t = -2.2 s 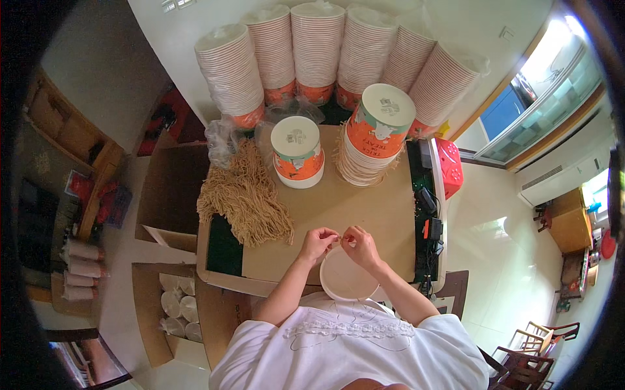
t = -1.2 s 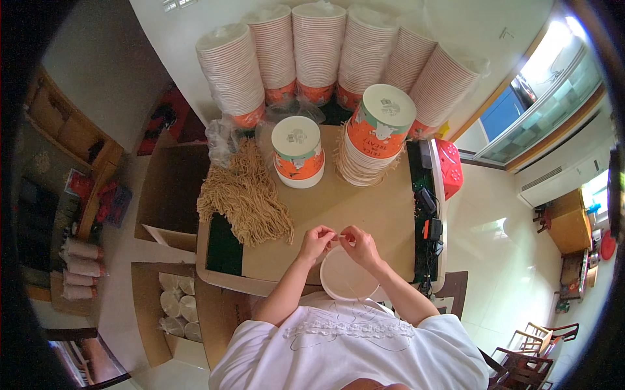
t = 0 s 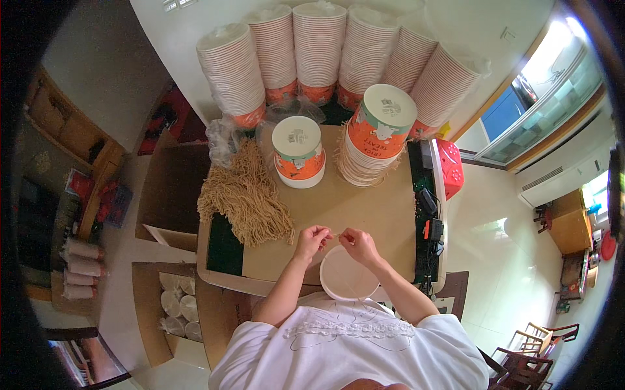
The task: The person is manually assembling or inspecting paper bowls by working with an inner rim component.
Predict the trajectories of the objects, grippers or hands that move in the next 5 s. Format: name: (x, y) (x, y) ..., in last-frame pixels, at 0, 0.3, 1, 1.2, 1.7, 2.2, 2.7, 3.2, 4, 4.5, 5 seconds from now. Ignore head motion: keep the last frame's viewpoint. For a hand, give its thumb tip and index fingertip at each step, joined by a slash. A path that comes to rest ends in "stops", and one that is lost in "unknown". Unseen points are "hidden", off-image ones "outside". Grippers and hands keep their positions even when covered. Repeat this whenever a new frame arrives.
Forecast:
tan twine handle string: (335, 237) (338, 236) (338, 243) (337, 246) stops

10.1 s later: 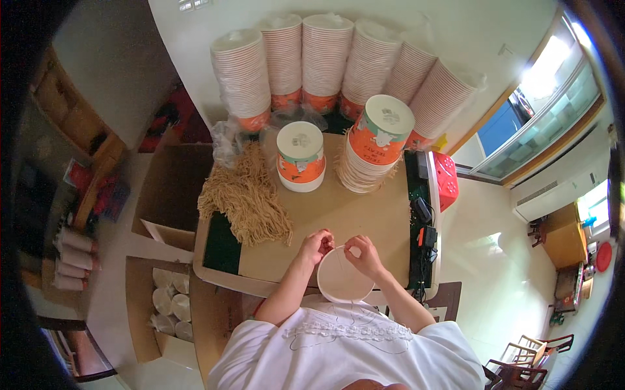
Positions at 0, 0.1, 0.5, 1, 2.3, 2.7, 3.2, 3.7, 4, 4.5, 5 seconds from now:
tan twine handle string: (337, 251) (336, 250) (339, 249) (342, 246) (340, 241) stops
left hand: (328, 234)/(328, 234) (326, 232)/(326, 232) (339, 248)/(331, 245) (334, 245)/(331, 247) (333, 239)/(332, 241) (333, 233)/(333, 233) (335, 235)/(336, 231) (336, 237)/(337, 236) stops
right hand: (348, 251)/(349, 249) (347, 251)/(349, 248) (347, 249)/(348, 245) (353, 248)/(354, 246) (346, 238)/(346, 236) (343, 234)/(343, 233) (344, 234)/(344, 234) (346, 235)/(345, 233) (345, 235)/(346, 234) (344, 238)/(346, 236) (347, 235)/(348, 231)

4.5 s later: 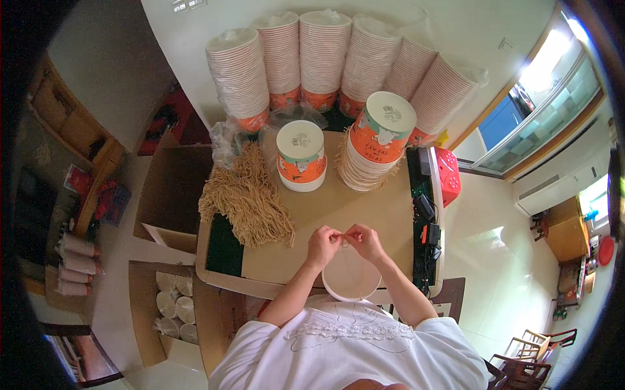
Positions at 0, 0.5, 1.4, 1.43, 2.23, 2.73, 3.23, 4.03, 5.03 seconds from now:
paper bucket with white interior: (352, 273) (351, 273) (351, 273) (352, 273) (349, 273) (352, 275) (361, 272) (363, 270) (364, 268)
tan twine handle string: (344, 241) (344, 240) (341, 242) (341, 242) (334, 240) (338, 241) (357, 242) (359, 234) (364, 230)
left hand: (339, 237)/(338, 234) (336, 236)/(336, 237) (339, 237)/(340, 234) (338, 236)/(339, 234) (334, 232)/(334, 229) (338, 232)/(339, 228) (352, 246)/(352, 241) (356, 236)/(355, 235) (365, 225)/(366, 226)
right hand: (347, 237)/(349, 236) (350, 234)/(351, 231) (345, 238)/(347, 238) (345, 239)/(346, 238) (341, 238)/(341, 237) (350, 240)/(348, 240) (366, 240)/(361, 237) (367, 234)/(365, 232) (404, 212)/(403, 207)

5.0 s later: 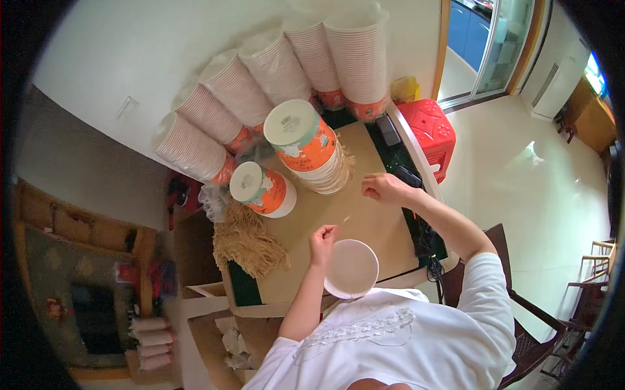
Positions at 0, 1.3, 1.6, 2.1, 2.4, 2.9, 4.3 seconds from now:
tan twine handle string: (337, 234) (346, 241) (346, 245) (347, 242) (344, 248) stops
left hand: (336, 229)/(338, 229) (340, 229)/(341, 230) (343, 228)/(344, 230) (343, 227)/(344, 226) (342, 228)/(341, 231) (344, 227)/(345, 231) (342, 211)/(344, 209)
right hand: (366, 201)/(364, 197) (351, 233)/(350, 225) (356, 228)/(355, 226) (360, 219)/(359, 213) (355, 229)/(352, 219) (352, 227)/(353, 224) (356, 211)/(360, 206)

